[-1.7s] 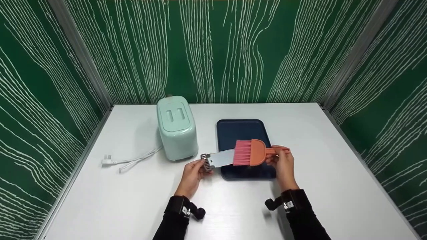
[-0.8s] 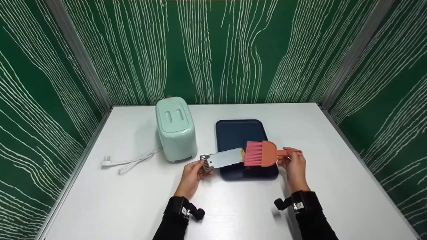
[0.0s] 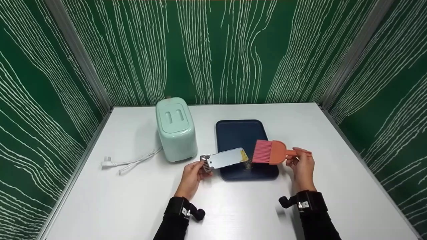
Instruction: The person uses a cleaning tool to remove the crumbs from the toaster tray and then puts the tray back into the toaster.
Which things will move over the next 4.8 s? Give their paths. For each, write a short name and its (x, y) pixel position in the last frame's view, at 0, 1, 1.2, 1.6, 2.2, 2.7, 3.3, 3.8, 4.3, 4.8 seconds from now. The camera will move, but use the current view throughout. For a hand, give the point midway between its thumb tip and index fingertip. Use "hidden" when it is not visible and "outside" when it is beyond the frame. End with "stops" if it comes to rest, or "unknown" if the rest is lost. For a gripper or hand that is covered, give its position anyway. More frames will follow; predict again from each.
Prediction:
orange brush with pink bristles: (273, 153) (236, 149) (231, 150) (228, 154) (230, 155) (238, 157) (244, 156) (252, 155) (257, 158) (260, 158)
metal toaster crumb tray: (224, 159) (219, 163) (217, 165) (208, 164) (207, 163) (212, 162) (216, 161) (221, 160) stops
right hand: (304, 148) (266, 142) (260, 143) (257, 147) (259, 148) (267, 150) (274, 150) (281, 150) (287, 151) (290, 152)

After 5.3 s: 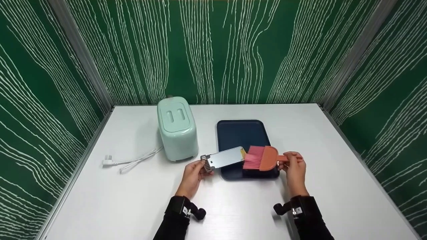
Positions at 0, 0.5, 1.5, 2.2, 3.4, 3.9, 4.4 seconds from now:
orange brush with pink bristles: (265, 158) (267, 160) (255, 142) (230, 154) (245, 155) (252, 155) (258, 155)
metal toaster crumb tray: (224, 158) (225, 157) (224, 159) (208, 163) (218, 161) (222, 160) (224, 159)
right hand: (295, 152) (298, 154) (287, 141) (259, 147) (275, 149) (282, 150) (288, 149)

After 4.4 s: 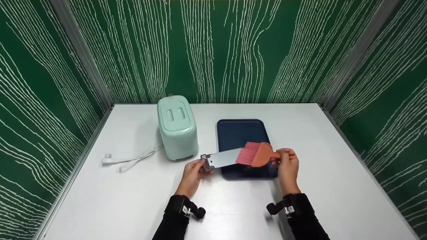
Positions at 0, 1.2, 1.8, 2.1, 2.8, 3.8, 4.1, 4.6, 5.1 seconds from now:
orange brush with pink bristles: (258, 155) (268, 154) (272, 152) (272, 149) (240, 154) (235, 155) (243, 154) (252, 153) (258, 154)
metal toaster crumb tray: (223, 159) (225, 159) (225, 159) (225, 159) (214, 161) (211, 162) (215, 161) (222, 160) (224, 160)
right hand: (289, 149) (298, 150) (303, 149) (303, 146) (270, 146) (264, 149) (273, 149) (282, 149) (289, 150)

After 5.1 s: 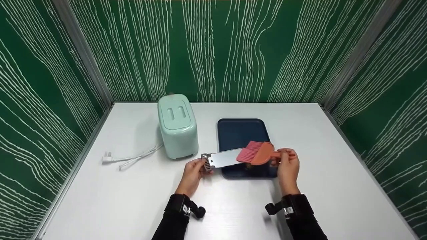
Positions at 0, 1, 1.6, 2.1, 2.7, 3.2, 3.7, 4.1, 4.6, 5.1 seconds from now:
orange brush with pink bristles: (259, 153) (266, 154) (269, 153) (273, 155) (271, 144) (241, 149) (231, 149) (229, 153) (236, 151) (249, 151)
metal toaster crumb tray: (224, 159) (225, 158) (225, 159) (225, 159) (225, 158) (217, 161) (220, 164) (210, 165) (214, 161) (221, 160)
right hand: (289, 149) (296, 151) (299, 150) (303, 152) (300, 144) (272, 142) (260, 142) (257, 145) (262, 142) (276, 141)

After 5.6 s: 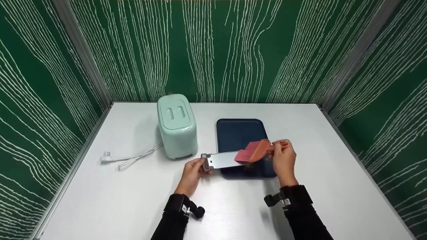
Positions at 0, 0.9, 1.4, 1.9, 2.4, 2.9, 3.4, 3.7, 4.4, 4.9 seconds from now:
orange brush with pink bristles: (257, 151) (261, 153) (263, 153) (265, 150) (266, 151) (267, 147) (250, 143) (236, 146) (231, 149) (230, 153)
metal toaster crumb tray: (223, 160) (224, 158) (223, 158) (223, 159) (223, 159) (223, 158) (224, 160) (222, 162) (215, 163) (208, 161)
right hand: (284, 142) (288, 143) (292, 144) (292, 143) (293, 144) (295, 141) (281, 137) (265, 140) (257, 146) (257, 147)

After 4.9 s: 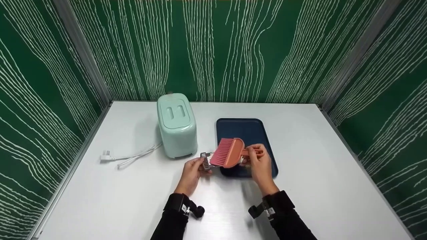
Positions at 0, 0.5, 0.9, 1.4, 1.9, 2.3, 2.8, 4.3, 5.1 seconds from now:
orange brush with pink bristles: (230, 153) (237, 153) (248, 151) (254, 151) (260, 150) (263, 148) (267, 147) (231, 149) (230, 150)
metal toaster crumb tray: (207, 161) (213, 160) (219, 159) (223, 159) (224, 159) (224, 159) (224, 159) (217, 164) (216, 164)
right hand: (257, 147) (263, 144) (274, 142) (281, 142) (287, 142) (289, 141) (293, 141) (261, 142) (257, 143)

